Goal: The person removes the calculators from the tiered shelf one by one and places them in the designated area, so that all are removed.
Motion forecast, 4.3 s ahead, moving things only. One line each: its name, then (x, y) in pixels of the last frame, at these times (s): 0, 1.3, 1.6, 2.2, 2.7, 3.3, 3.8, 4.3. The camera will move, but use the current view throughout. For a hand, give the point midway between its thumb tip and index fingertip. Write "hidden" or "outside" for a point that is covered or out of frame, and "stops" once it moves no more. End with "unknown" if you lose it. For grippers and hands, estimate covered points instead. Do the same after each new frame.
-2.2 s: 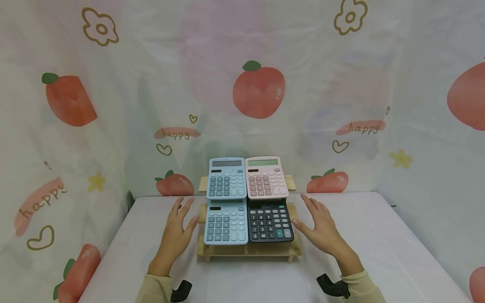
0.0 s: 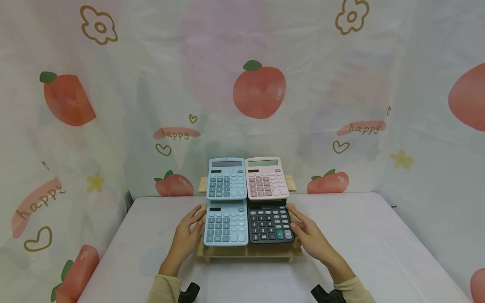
black calculator: (271, 221) (279, 225) (286, 224) (298, 222) (310, 218) (326, 208) (322, 210) (318, 214)
right hand: (297, 214) (306, 218) (312, 217) (321, 213) (335, 210) (354, 204) (349, 208) (345, 214)

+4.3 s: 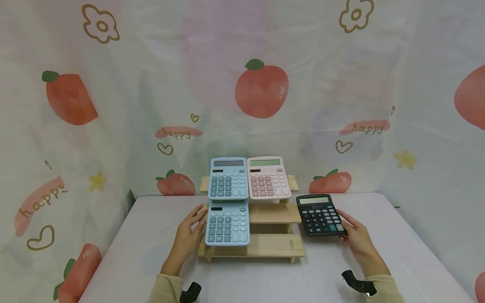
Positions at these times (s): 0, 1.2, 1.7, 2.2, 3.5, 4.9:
right hand: (348, 214) (345, 217) (343, 216) (343, 217) (328, 204) (277, 226)

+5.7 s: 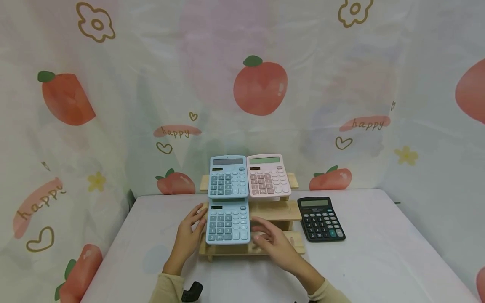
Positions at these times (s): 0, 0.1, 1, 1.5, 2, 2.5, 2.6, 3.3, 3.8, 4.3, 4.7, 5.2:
light blue calculator: (228, 221) (228, 221) (229, 220) (231, 223) (237, 227) (246, 231) (249, 231) (262, 231) (281, 218) (299, 206) (316, 198) (327, 196)
right hand: (262, 225) (260, 224) (257, 219) (260, 222) (265, 226) (275, 231) (277, 231) (291, 229) (310, 218) (329, 209) (345, 200) (357, 199)

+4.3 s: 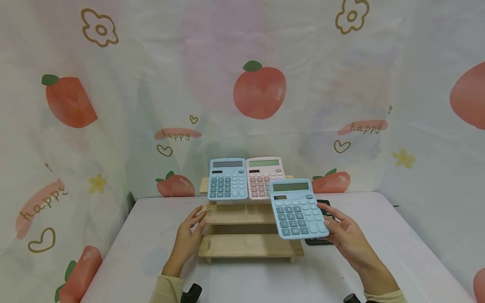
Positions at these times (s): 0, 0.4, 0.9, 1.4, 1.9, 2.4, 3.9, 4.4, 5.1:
light blue calculator: (298, 208) (315, 200) (325, 198) (333, 199) (339, 202) (347, 204) (359, 217) stops
right hand: (327, 211) (343, 202) (355, 201) (362, 201) (369, 205) (375, 208) (392, 220) (391, 224) (390, 226)

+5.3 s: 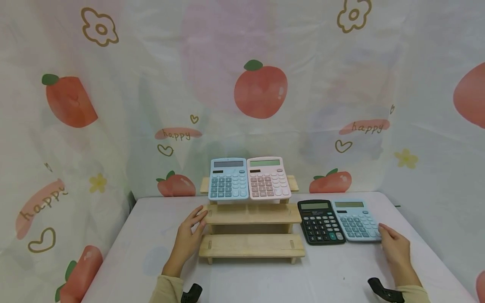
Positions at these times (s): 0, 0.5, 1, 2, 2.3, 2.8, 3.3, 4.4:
right hand: (390, 223) (388, 223) (388, 220) (362, 211) (354, 209) (343, 208) (324, 201) (300, 188)

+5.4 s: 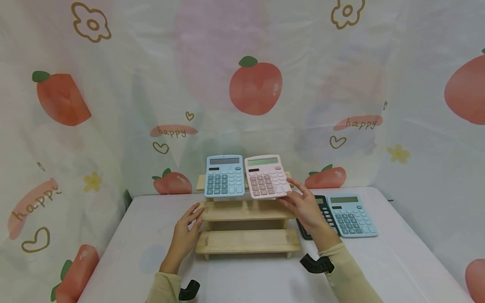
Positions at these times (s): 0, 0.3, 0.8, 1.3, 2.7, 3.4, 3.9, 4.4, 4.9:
pink calculator: (268, 177) (269, 179) (272, 183) (277, 185) (293, 201) (301, 212) (306, 220) (319, 228) (332, 239)
right hand: (296, 184) (298, 186) (301, 189) (307, 193) (324, 209) (333, 221) (338, 229) (351, 239) (363, 246)

